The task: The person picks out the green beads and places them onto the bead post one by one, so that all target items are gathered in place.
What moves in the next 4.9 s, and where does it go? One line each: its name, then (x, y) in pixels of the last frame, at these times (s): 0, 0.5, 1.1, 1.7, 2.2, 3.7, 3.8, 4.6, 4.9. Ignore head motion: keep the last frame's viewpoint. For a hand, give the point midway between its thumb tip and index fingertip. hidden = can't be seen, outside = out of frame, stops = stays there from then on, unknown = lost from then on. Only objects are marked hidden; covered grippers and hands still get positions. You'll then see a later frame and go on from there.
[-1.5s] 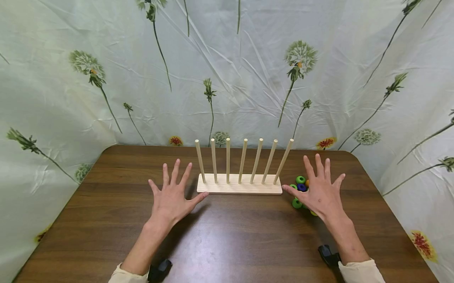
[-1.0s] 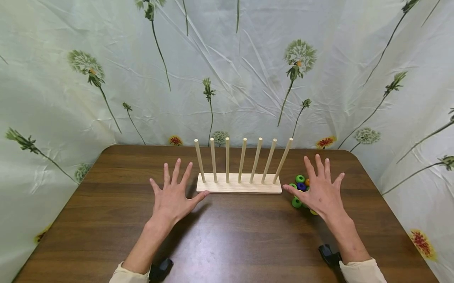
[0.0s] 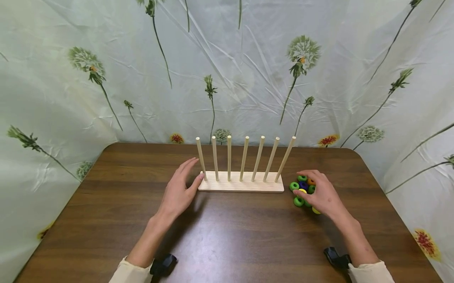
green bead: (294, 186) (294, 186) (294, 187) (294, 187) (293, 181) (286, 169) (285, 169) (280, 168) (278, 166)
right hand: (296, 183) (295, 186) (294, 186) (292, 187) (292, 181) (284, 170) (283, 170) (278, 170) (277, 168)

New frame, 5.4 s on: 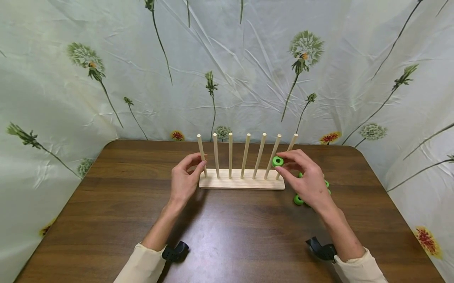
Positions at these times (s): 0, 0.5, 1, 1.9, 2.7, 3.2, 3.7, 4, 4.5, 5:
green bead: (277, 161) (273, 158) (269, 155) (258, 145) (253, 136) (251, 134) (249, 135) (242, 176) stops
right hand: (276, 164) (272, 160) (267, 158) (257, 147) (251, 138) (248, 135) (247, 136) (250, 139) (269, 141) (280, 149)

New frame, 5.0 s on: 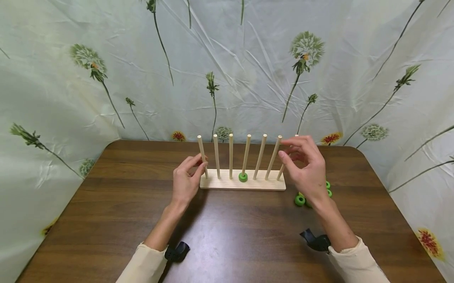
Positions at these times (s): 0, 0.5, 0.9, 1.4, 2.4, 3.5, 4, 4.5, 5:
green bead: (305, 176) (305, 176) (305, 176) (305, 176) (305, 176) (301, 176) (301, 167) (301, 162) (299, 157)
right hand: (280, 149) (291, 156) (299, 161) (305, 167) (304, 174) (301, 174) (304, 165) (301, 162) (297, 158)

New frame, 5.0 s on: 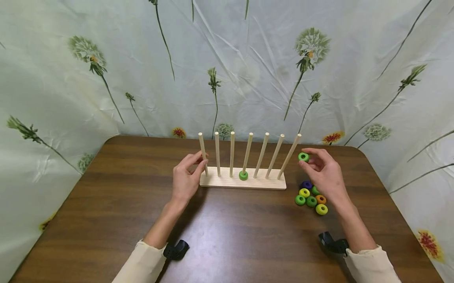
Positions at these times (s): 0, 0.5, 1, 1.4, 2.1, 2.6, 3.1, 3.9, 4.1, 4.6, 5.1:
green bead: (304, 157) (301, 155) (296, 155) (293, 154) (285, 150) (276, 148) (271, 144) (259, 141) (258, 139) (256, 136) (252, 134)
right hand: (299, 157) (298, 156) (294, 157) (291, 156) (285, 152) (276, 150) (271, 146) (259, 142) (257, 141) (255, 137) (251, 135)

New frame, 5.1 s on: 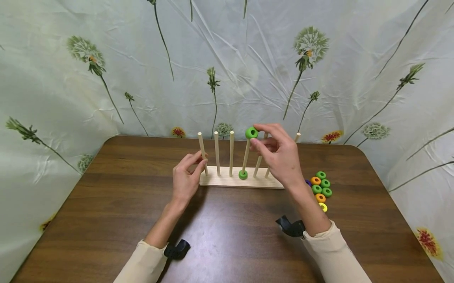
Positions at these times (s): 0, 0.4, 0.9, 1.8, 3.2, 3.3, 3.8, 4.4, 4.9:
green bead: (252, 134) (243, 170) stops
right hand: (250, 135) (253, 136) (263, 141) (284, 155) (308, 165) (309, 167) (318, 172) stops

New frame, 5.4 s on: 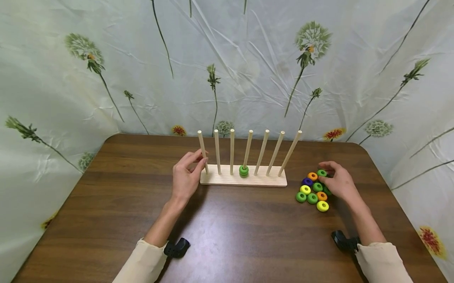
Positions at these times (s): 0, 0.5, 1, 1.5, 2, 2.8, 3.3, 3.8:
green bead: (322, 173) (322, 170) (321, 162) (317, 156) (312, 153) (302, 155) (293, 157) (285, 155)
right hand: (319, 172) (320, 168) (319, 160) (316, 156) (310, 153) (300, 156) (292, 158) (286, 156)

